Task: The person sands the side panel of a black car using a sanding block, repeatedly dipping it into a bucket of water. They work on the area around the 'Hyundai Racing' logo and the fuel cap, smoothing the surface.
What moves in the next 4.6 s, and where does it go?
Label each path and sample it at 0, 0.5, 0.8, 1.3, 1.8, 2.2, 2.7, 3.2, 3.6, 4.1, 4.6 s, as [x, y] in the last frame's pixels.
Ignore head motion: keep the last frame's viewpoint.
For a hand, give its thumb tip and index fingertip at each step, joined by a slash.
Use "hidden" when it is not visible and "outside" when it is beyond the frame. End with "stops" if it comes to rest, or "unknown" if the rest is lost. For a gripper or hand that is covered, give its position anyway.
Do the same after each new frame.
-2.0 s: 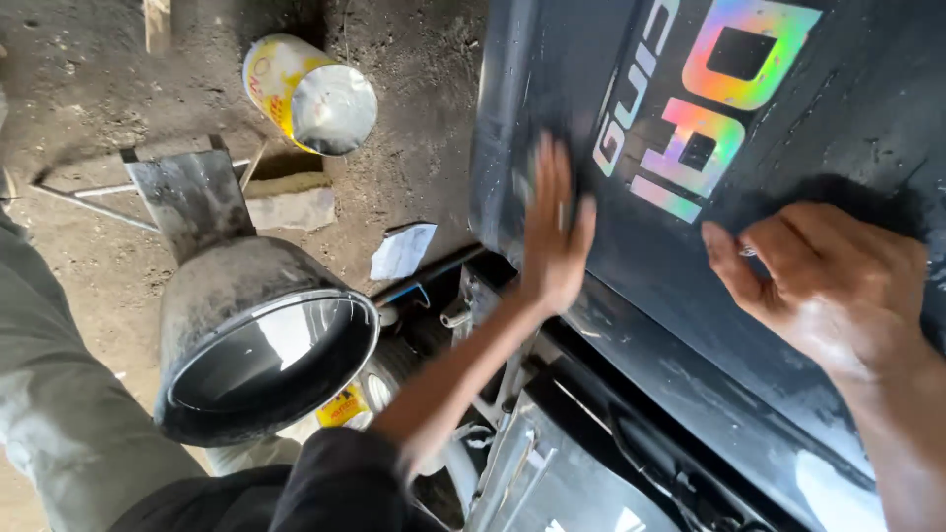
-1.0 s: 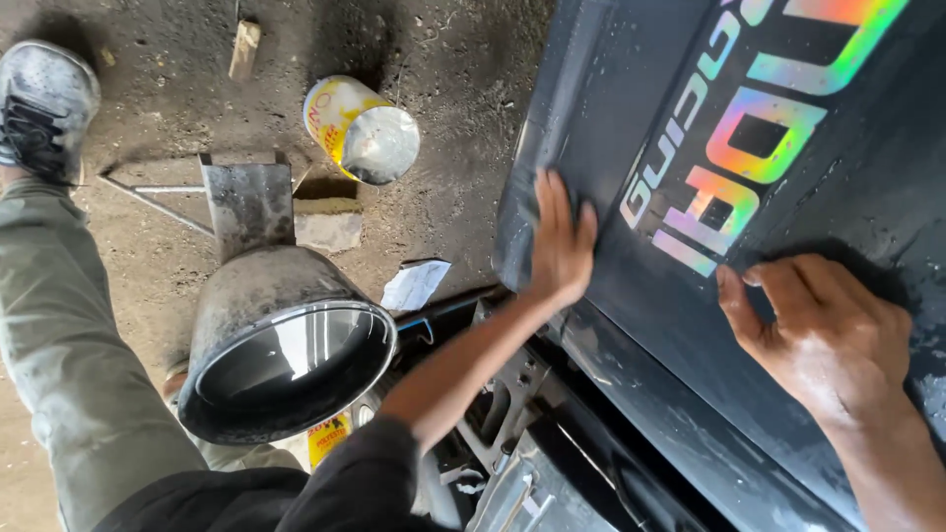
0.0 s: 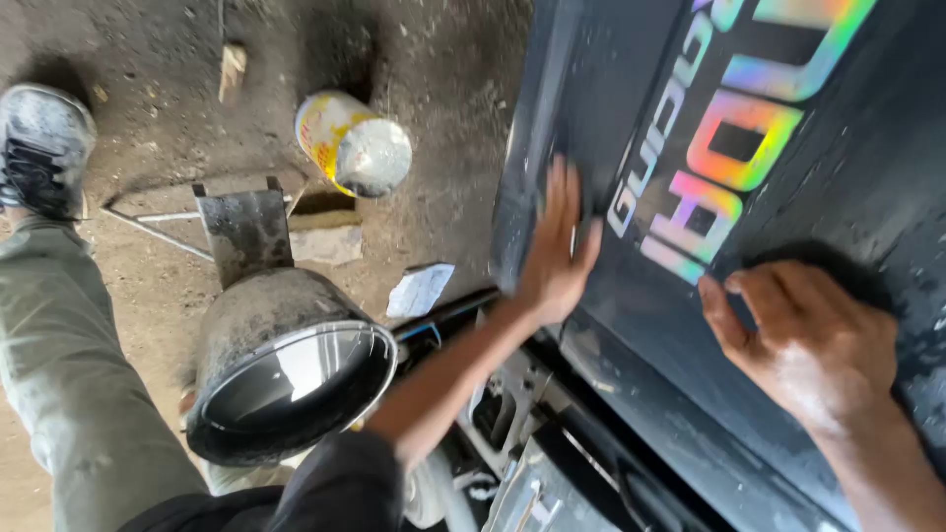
small grey-green sanding block: [576, 229] [571, 297] [587, 152] [573, 171] [567, 289] [581, 233] [572, 290] [566, 244] [569, 255] [577, 150] [582, 123]
left hand: [599, 233]/[564, 177] [593, 270]/[560, 218] [607, 182]/[575, 123] [615, 223]/[594, 157] [598, 260]/[575, 201] [605, 225]/[572, 170] [598, 261]/[558, 214] [583, 230]/[542, 194] [588, 234]/[550, 196] [595, 167]/[564, 113] [600, 142]/[578, 85]
right hand: [712, 287]/[747, 293] [705, 280]/[741, 294] [698, 288]/[738, 303] [709, 281]/[749, 288] [705, 269]/[742, 281] [699, 269]/[738, 278] [704, 265]/[740, 275] [704, 263]/[740, 275] [704, 261]/[742, 276] [708, 258]/[745, 274] [701, 247]/[740, 264]

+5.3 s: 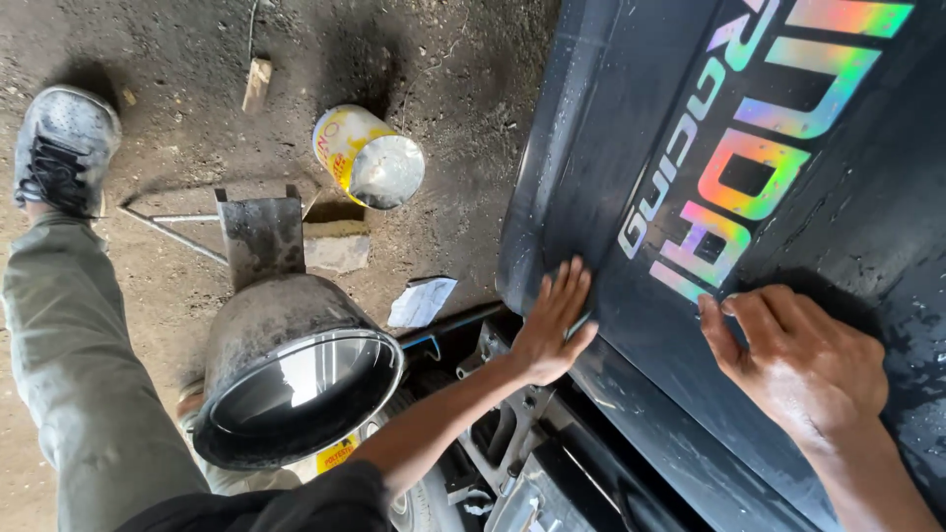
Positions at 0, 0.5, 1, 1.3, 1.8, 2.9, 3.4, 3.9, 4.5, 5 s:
small grey-green sanding block: [575, 319] [583, 269] [556, 220] [574, 265] [569, 193] [496, 272] [518, 265] [548, 224] [620, 122] hidden
left hand: [605, 302]/[590, 243] [608, 262]/[584, 204] [577, 232]/[541, 200] [588, 246]/[553, 212] [595, 205]/[558, 168] [518, 252]/[500, 227] [538, 250]/[522, 220] [563, 220]/[545, 183] [655, 202]/[651, 132] [679, 200]/[680, 132]
right hand: [711, 304]/[748, 319] [714, 303]/[751, 315] [710, 298]/[752, 317] [715, 297]/[752, 312] [711, 306]/[744, 318] [713, 295]/[747, 307] [717, 311]/[750, 319] [718, 308]/[752, 319] [716, 302]/[751, 316] [738, 309]/[779, 331]

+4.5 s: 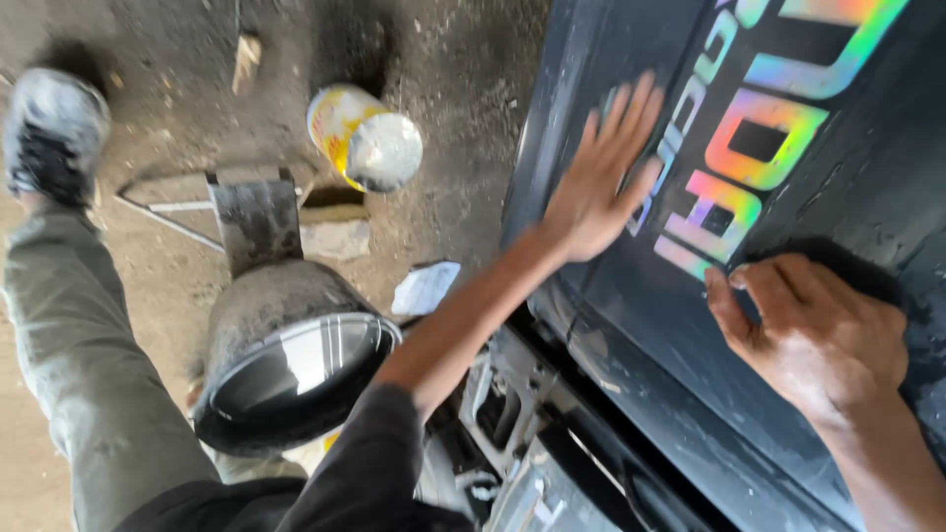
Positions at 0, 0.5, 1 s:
left hand: [651, 189]/[644, 120] [675, 186]/[673, 118] [413, 448]/[430, 390]
right hand: [715, 285]/[749, 297] [737, 291]/[778, 311] [527, 387]/[531, 375]

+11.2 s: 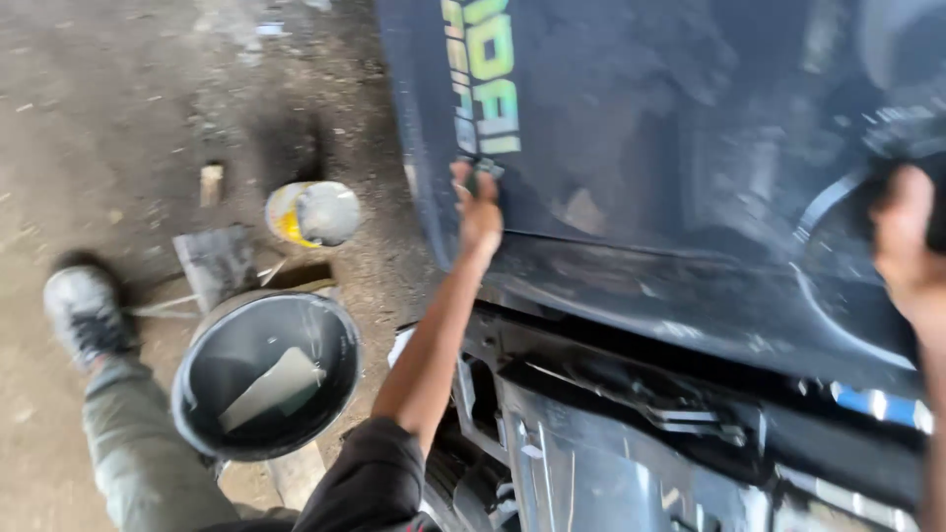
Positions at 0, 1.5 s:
small grey-green sanding block: [479, 174] [525, 224]
left hand: [486, 185]/[472, 168] [589, 238]/[553, 199]

